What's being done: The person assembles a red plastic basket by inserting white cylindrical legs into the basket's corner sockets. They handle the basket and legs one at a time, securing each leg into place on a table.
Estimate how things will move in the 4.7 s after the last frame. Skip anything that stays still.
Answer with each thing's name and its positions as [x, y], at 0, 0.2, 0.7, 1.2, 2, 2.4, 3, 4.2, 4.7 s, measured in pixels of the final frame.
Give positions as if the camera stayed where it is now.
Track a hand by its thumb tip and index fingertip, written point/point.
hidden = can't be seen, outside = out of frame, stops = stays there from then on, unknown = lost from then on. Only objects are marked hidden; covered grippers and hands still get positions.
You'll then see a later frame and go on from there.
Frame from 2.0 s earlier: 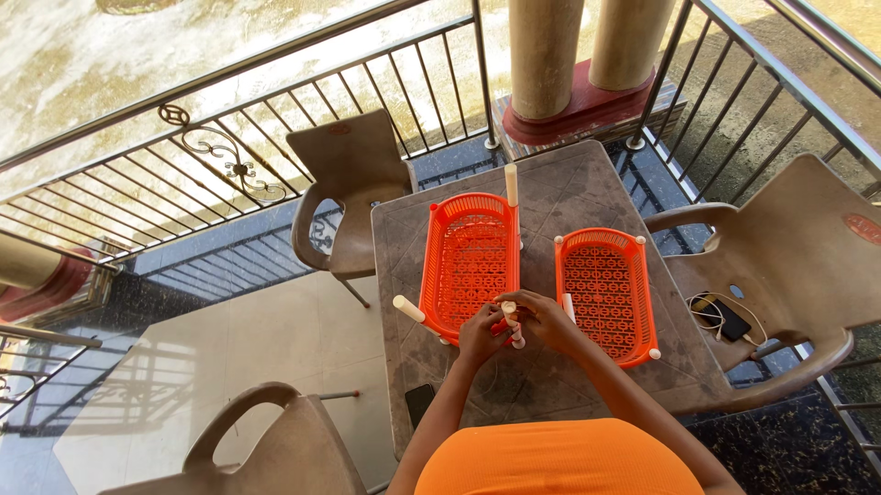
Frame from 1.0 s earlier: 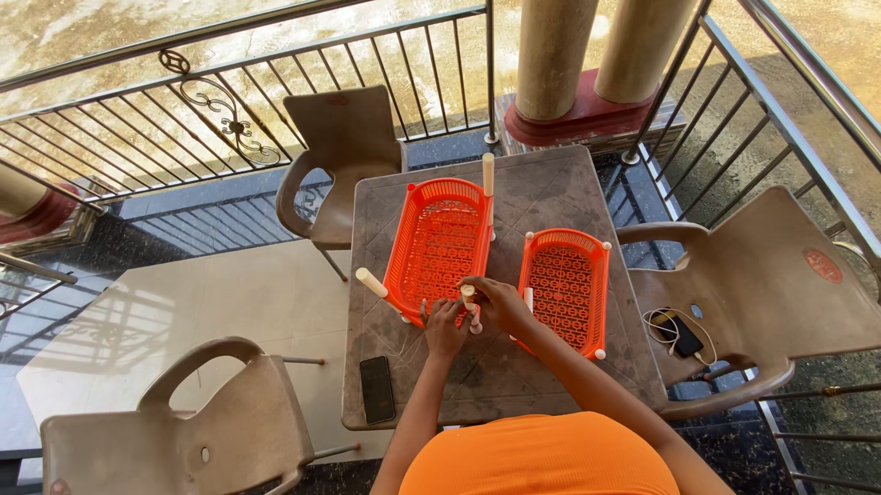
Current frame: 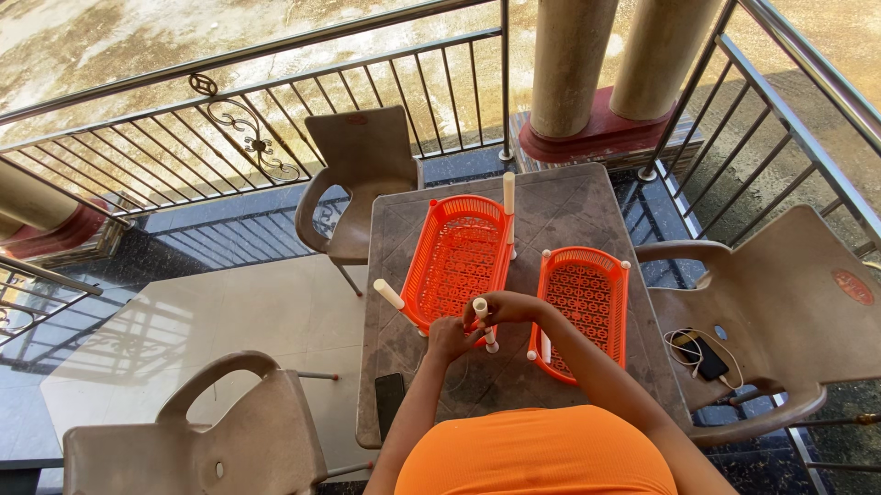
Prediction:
left hand: [486, 333]/[465, 335] [484, 330]/[474, 324] [479, 331]/[474, 317] [483, 332]/[474, 323] stops
right hand: [478, 329]/[465, 319] [479, 327]/[476, 322] [468, 323]/[470, 309] [470, 318]/[469, 313] [473, 319]/[465, 317] [473, 317]/[468, 314] [478, 317]/[466, 306] [480, 321]/[476, 299] [480, 317]/[479, 301]

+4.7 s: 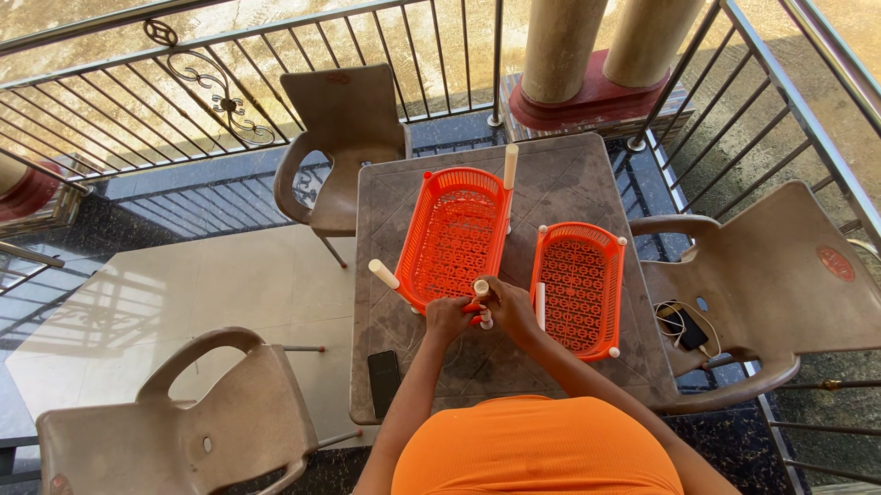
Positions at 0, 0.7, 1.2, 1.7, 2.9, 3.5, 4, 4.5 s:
white cylindrical leg: [482, 292] [483, 293] [482, 293] [484, 293] [468, 287] [461, 286] [466, 293] [464, 295]
right hand: [480, 297]/[479, 281] [480, 300]/[479, 282] [481, 294]/[468, 282] [486, 307]/[471, 282] [463, 276]/[471, 294] [453, 277]/[454, 291] [466, 276]/[461, 298] [458, 284]/[457, 294]

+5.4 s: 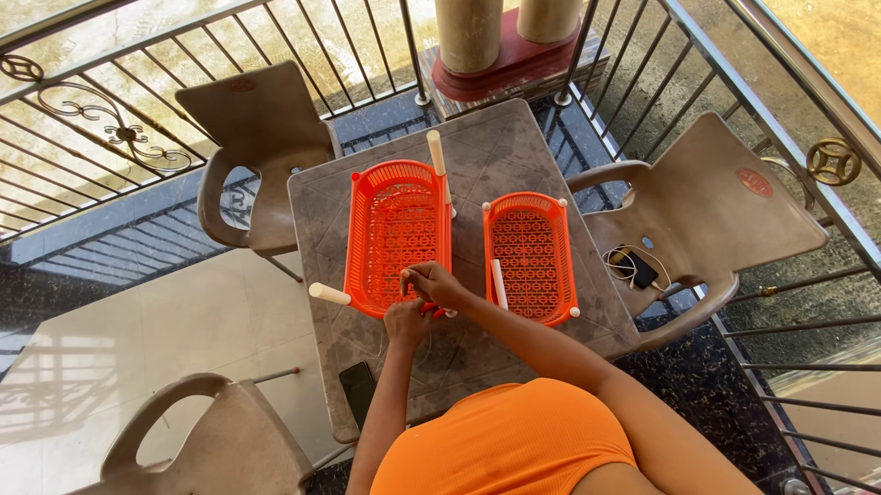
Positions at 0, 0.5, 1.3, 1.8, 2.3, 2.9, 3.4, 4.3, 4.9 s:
large red tiered plastic basket: [399, 235] [399, 235] [406, 243] [411, 239] [407, 245] [409, 241] [419, 237] [392, 243] [393, 233]
white cylindrical leg: [412, 281] [435, 290] [433, 305] [441, 297] [432, 295] [432, 288] [443, 280] [442, 260] [452, 256]
left hand: [431, 310]/[428, 305] [446, 304]/[427, 289] [440, 281]/[449, 306] [449, 285]/[437, 312] [428, 287]/[445, 316] [429, 280]/[441, 306] [438, 273]/[435, 302] [444, 248]/[441, 281] [332, 269]/[350, 296]
right hand: [405, 270]/[404, 290] [454, 268]/[436, 260] [451, 324]/[459, 269] [435, 316]/[427, 288] [437, 310]/[427, 286] [438, 311]/[426, 285] [434, 309]/[442, 262] [435, 300]/[433, 247] [444, 275]/[448, 228]

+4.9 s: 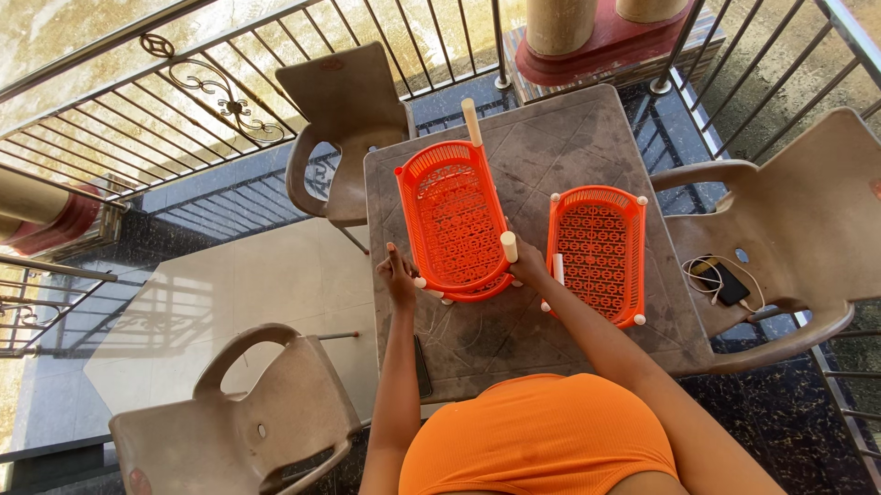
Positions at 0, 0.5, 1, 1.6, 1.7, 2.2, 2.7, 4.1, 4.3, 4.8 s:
white cylindrical leg: [509, 247] [509, 251] [513, 252] [510, 245] [508, 249] [445, 259] [448, 249] [468, 256] [478, 262] [509, 253]
white cylindrical leg: [401, 275] [405, 281] [409, 282] [415, 289] [417, 288] [414, 290] [421, 284] [426, 299] stops
left hand: [393, 247]/[406, 274] [408, 263]/[415, 282] [411, 263]/[416, 278] [430, 278]/[422, 296] [431, 280]/[422, 295] [404, 275]/[423, 299] [423, 263]/[424, 295] [432, 304]/[433, 289] [438, 302]/[431, 283] [440, 298]/[433, 289]
right hand: [499, 266]/[508, 219] [500, 273]/[501, 235] [497, 276]/[515, 222] [500, 246]/[498, 246] [502, 243]/[501, 243] [483, 252]/[493, 269] [502, 227]/[503, 247] [512, 232]/[506, 244] [523, 248]/[517, 234] [505, 284]/[524, 260]

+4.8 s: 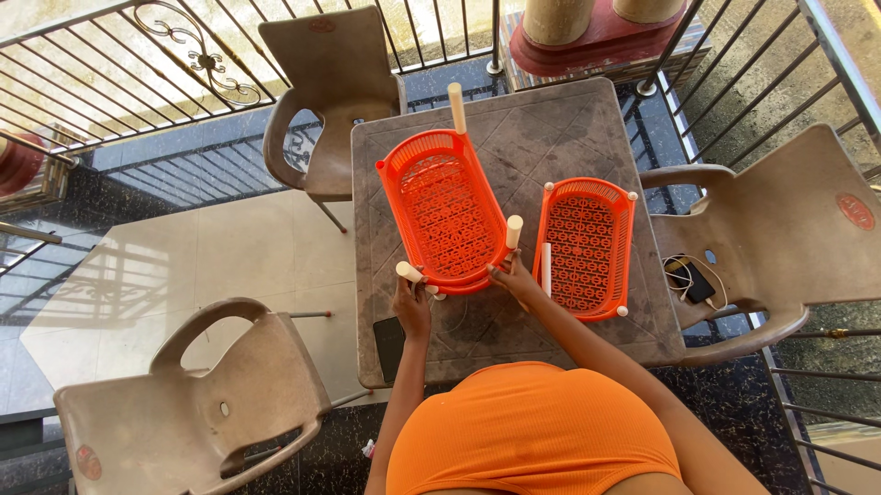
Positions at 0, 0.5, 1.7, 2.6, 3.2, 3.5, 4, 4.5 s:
large red tiered plastic basket: [442, 209] [428, 201] [428, 200] [427, 215] stops
white cylindrical leg: [513, 232] [509, 185] [458, 133] stops
white cylindrical leg: [409, 272] [432, 262] [467, 248] [505, 225] [489, 215] [493, 206] [503, 219] [504, 222]
left hand: [422, 277]/[415, 267] [442, 269]/[438, 255] [456, 259]/[454, 251] [432, 265]/[414, 256] [432, 268]/[412, 269] stops
right hand: [488, 266]/[506, 243] [480, 235]/[503, 204] [467, 254]/[459, 236] [497, 210]/[482, 197] [475, 194]/[472, 207] [484, 188]/[479, 196] [484, 230]/[476, 218] [483, 227]/[484, 230]

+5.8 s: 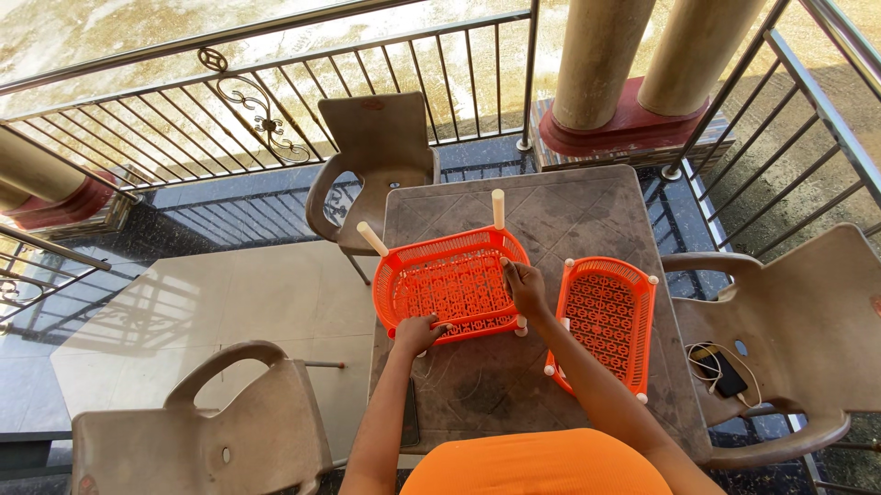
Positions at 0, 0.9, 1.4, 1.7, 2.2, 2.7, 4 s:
white cylindrical leg: [511, 276] [507, 282] [518, 273] [522, 297] [508, 277] [506, 267] [521, 296]
right hand: [505, 260]/[510, 287] [495, 266]/[498, 289] [515, 256]/[505, 273] [492, 286]/[485, 281] [493, 263]/[489, 277] [493, 256]/[488, 262] [574, 322]/[579, 323]

